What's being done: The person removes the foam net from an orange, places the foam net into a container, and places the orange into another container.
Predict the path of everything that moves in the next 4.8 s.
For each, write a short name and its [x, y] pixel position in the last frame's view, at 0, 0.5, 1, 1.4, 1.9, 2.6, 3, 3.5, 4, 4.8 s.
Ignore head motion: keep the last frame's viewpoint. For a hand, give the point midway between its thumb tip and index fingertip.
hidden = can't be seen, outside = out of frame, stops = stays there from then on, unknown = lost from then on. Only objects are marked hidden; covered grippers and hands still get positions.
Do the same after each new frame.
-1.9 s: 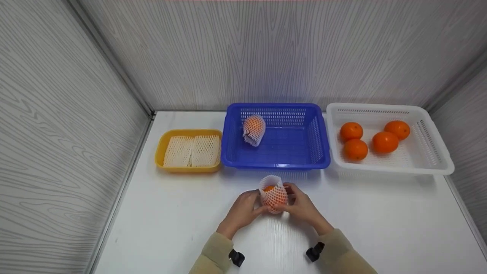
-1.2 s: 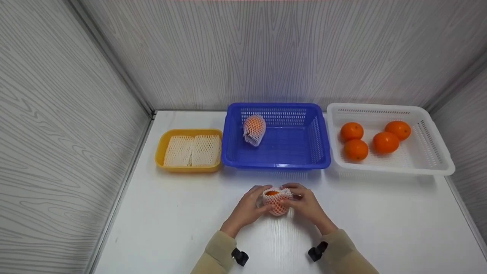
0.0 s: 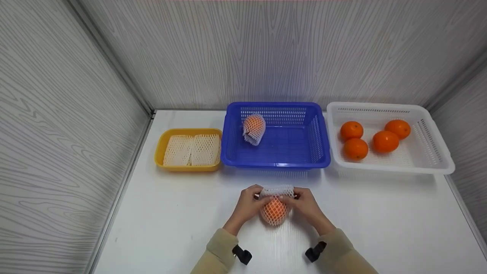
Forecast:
white foam net: [275, 203] [276, 199] [276, 199] [276, 197] [275, 196] [275, 196] [276, 194] [277, 191] [264, 177] [203, 149]
left hand: [268, 193] [268, 188] [268, 189] [267, 186] [268, 189] [268, 189] [267, 186] [266, 182] [253, 173] [193, 146]

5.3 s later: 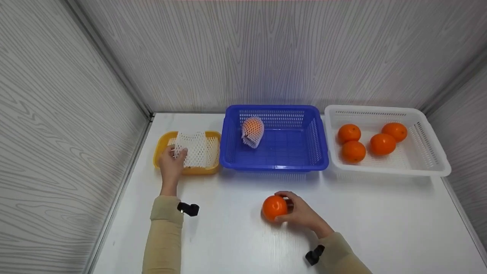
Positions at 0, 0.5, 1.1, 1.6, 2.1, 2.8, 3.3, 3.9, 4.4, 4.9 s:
orange: [275, 209] [275, 208] [275, 207] [275, 208] [275, 207] [281, 197] [302, 179] [334, 157] [360, 143] [379, 131]
white foam net: [191, 149] [202, 149] stops
left hand: [180, 143] [192, 142] [205, 150] [211, 153] [209, 150] [212, 150] [224, 155] [247, 166] [267, 172] [286, 178]
right hand: [272, 203] [272, 203] [272, 203] [271, 203] [272, 202] [279, 191] [301, 173] [334, 149] [360, 134] [379, 118]

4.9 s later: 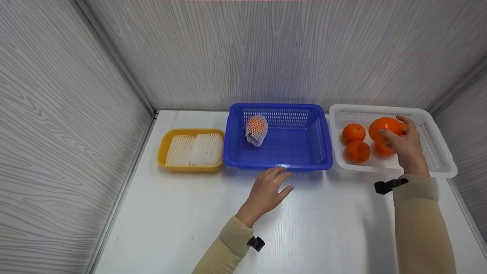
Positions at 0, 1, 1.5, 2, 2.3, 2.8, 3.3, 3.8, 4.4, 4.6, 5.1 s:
orange: [385, 131] [384, 155] [379, 157] [383, 159] stops
left hand: [290, 177] [303, 182] [298, 180] [273, 166] [254, 161] [243, 158] [238, 158] [238, 147] [252, 124] [253, 125] [257, 129]
right hand: [384, 118] [379, 134] [378, 129] [374, 126] [366, 124] [344, 128] [318, 131] [305, 147] [307, 160] [304, 165] [303, 166]

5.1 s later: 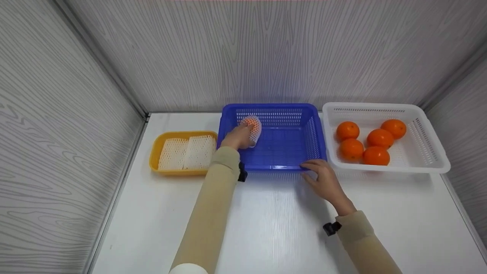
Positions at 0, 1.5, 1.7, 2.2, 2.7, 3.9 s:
orange: [250, 127] [247, 142] [246, 146] [246, 151] [245, 151] [262, 168]
white foam net: [253, 131] [250, 144] [249, 147] [249, 152] [248, 153] [266, 169]
left hand: [251, 130] [245, 135] [243, 135] [245, 143] [246, 146] [262, 168]
right hand: [298, 166] [299, 166] [299, 166] [300, 165] [301, 164] [290, 172]

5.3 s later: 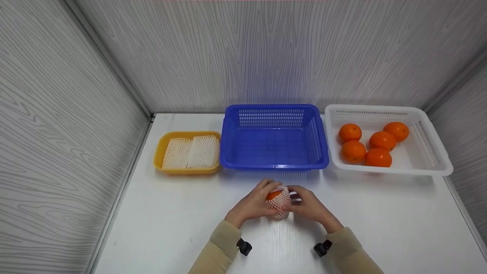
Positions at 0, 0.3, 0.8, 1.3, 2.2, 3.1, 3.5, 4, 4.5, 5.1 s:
white foam net: [279, 203] [278, 203] [278, 201] [277, 200] [277, 198] [276, 194] [273, 195] [272, 194] [258, 176] [207, 154]
left hand: [277, 194] [272, 192] [274, 192] [272, 193] [271, 192] [268, 190] [268, 189] [266, 187] [250, 174] [198, 149]
right hand: [279, 194] [281, 194] [279, 192] [280, 189] [280, 192] [278, 189] [278, 189] [273, 196] [273, 204] [274, 206]

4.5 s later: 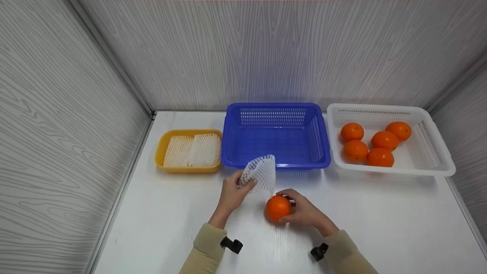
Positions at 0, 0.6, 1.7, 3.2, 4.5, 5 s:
orange: [278, 209] [279, 209] hidden [280, 209] [293, 196] [311, 179]
white foam net: [259, 175] [208, 152] [181, 149] stops
left hand: [251, 173] [199, 147] [171, 144] [183, 152] [207, 149] [230, 154]

